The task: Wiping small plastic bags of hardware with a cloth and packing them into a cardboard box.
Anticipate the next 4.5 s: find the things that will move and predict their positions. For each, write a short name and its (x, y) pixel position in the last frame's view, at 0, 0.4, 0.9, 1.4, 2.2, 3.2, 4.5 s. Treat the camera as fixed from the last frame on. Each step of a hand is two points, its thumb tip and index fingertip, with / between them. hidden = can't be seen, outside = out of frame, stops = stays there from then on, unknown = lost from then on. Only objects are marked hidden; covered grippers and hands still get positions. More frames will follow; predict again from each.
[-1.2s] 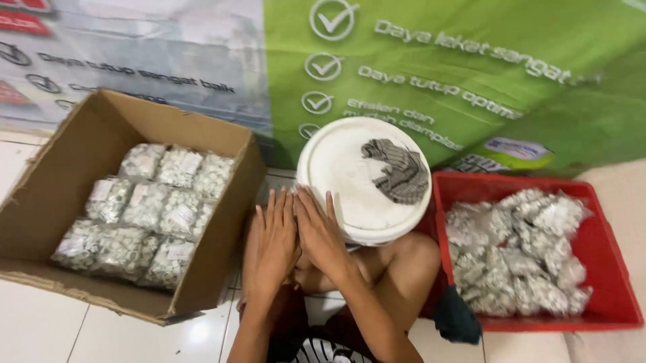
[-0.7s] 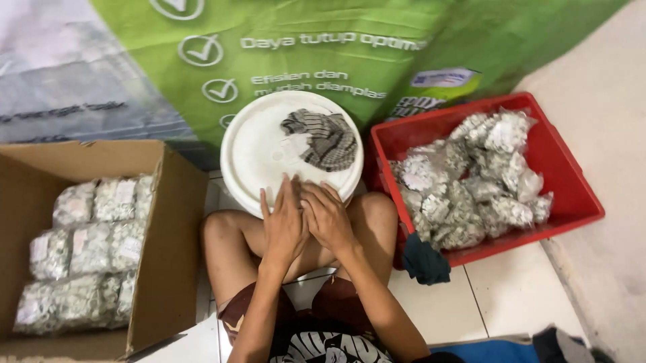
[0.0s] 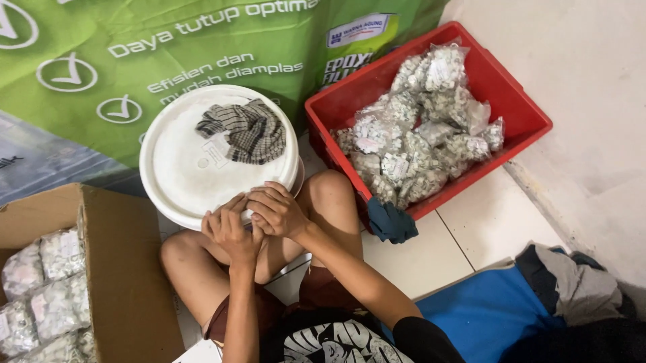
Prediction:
clear plastic bag of white hardware: (395, 166) (395, 166) (395, 166) (395, 166) (388, 174) (392, 174) (260, 182)
left hand: (255, 214)/(247, 202) (280, 206)/(269, 196) (389, 175)/(396, 167) (401, 159)/(401, 155) (386, 186)/(376, 166) (407, 136)/(396, 149) (209, 157)/(224, 174)
right hand: (252, 216)/(246, 205) (278, 210)/(271, 202) (388, 175)/(383, 174) (407, 157)/(405, 167) (396, 195)/(394, 185) (404, 159)/(413, 152) (257, 142)/(265, 163)

